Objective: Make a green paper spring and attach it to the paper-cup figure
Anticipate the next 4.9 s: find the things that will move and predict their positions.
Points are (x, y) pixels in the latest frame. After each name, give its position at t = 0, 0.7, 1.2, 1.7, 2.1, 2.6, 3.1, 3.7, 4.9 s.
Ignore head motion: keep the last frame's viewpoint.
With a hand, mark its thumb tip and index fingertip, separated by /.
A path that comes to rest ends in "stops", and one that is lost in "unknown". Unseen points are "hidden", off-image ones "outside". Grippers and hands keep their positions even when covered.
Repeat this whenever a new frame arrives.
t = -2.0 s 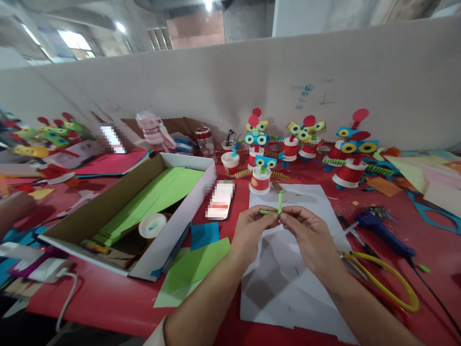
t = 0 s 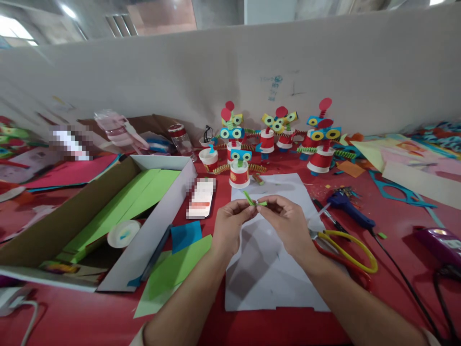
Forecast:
right hand: (258, 206)/(256, 203) (259, 207)/(258, 205) (259, 207)/(260, 202) (256, 207)/(256, 206) (266, 198)/(266, 190) (257, 206)/(255, 203) (257, 205)/(256, 204) (255, 207)/(254, 205) (255, 210)/(256, 208)

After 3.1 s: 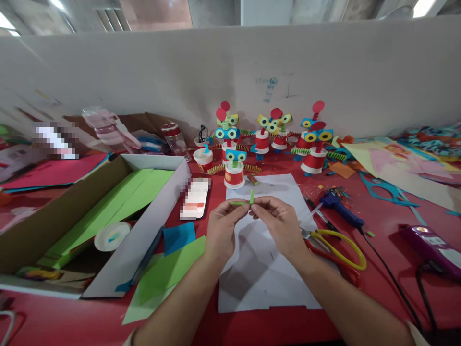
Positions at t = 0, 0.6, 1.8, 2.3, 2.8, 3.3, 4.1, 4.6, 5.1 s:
green folded paper spring: (249, 201) (248, 201) (252, 208) (252, 202) (250, 202) (248, 212) (247, 200) (251, 201) (253, 203)
right hand: (252, 206)/(251, 204) (250, 207)/(249, 205) (250, 211)/(251, 208) (252, 206)/(251, 204) (251, 207)/(250, 205) (255, 216)/(249, 216) (251, 208)/(251, 202) (254, 203)/(254, 202) (254, 206)/(253, 205)

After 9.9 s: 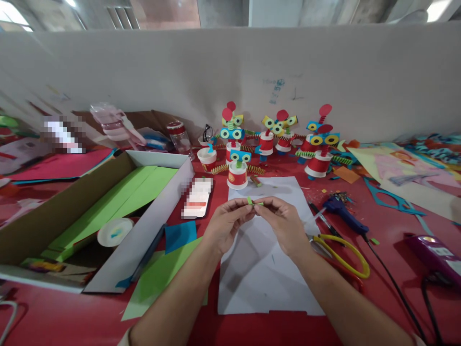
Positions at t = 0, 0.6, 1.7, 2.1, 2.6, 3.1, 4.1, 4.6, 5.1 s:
green folded paper spring: (251, 202) (249, 209) (253, 207) (255, 211) (253, 203) (254, 201) (256, 206) (257, 209) (259, 209)
scissors with yellow and red handles: (316, 240) (316, 240) (316, 240) (316, 240) (316, 240) (316, 240) (313, 242) (332, 261) (317, 258)
left hand: (254, 206)/(250, 202) (257, 210)/(251, 210) (255, 209)/(249, 206) (257, 216)/(249, 214) (254, 205)/(244, 208) (255, 206)/(250, 200) (255, 213)/(252, 204) (255, 213)/(240, 203) (257, 216)/(241, 207)
right hand: (254, 207)/(253, 203) (253, 209)/(250, 209) (256, 208)/(255, 209) (257, 214)/(258, 215) (256, 210)/(253, 203) (256, 206)/(255, 205) (331, 264)/(320, 247) (321, 291)/(319, 244) (309, 287)/(308, 248)

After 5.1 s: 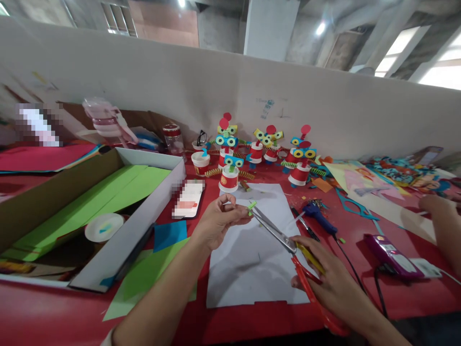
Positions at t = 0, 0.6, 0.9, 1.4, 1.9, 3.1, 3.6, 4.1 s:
green folded paper spring: (251, 208) (251, 210) (248, 217) (250, 213) (253, 216) (244, 211) stops
scissors with yellow and red handles: (297, 250) (293, 245) (289, 251) (287, 242) (286, 240) (288, 244) stops
blue hot glue gun: (318, 214) (318, 214) (318, 214) (318, 214) (318, 214) hidden (307, 242) (291, 241)
left hand: (249, 213)/(234, 206) (250, 214)/(232, 208) (251, 214)/(235, 209) (250, 212)/(248, 207) (253, 218)/(250, 213) (247, 216)/(241, 208) stops
right hand: (290, 276)/(290, 243) (293, 264)/(289, 234) (294, 266)/(285, 240) (293, 251)/(286, 239) (280, 241)/(274, 234) unknown

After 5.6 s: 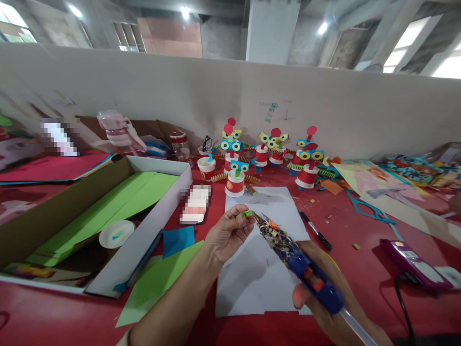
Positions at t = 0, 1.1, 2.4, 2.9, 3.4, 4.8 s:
green folded paper spring: (248, 213) (247, 206) hidden hidden (238, 231) (233, 229)
left hand: (250, 219)/(244, 210) (246, 208)/(239, 204) (236, 239)/(244, 238) (241, 245)/(247, 240) (232, 235)/(239, 229) (230, 230)/(231, 226)

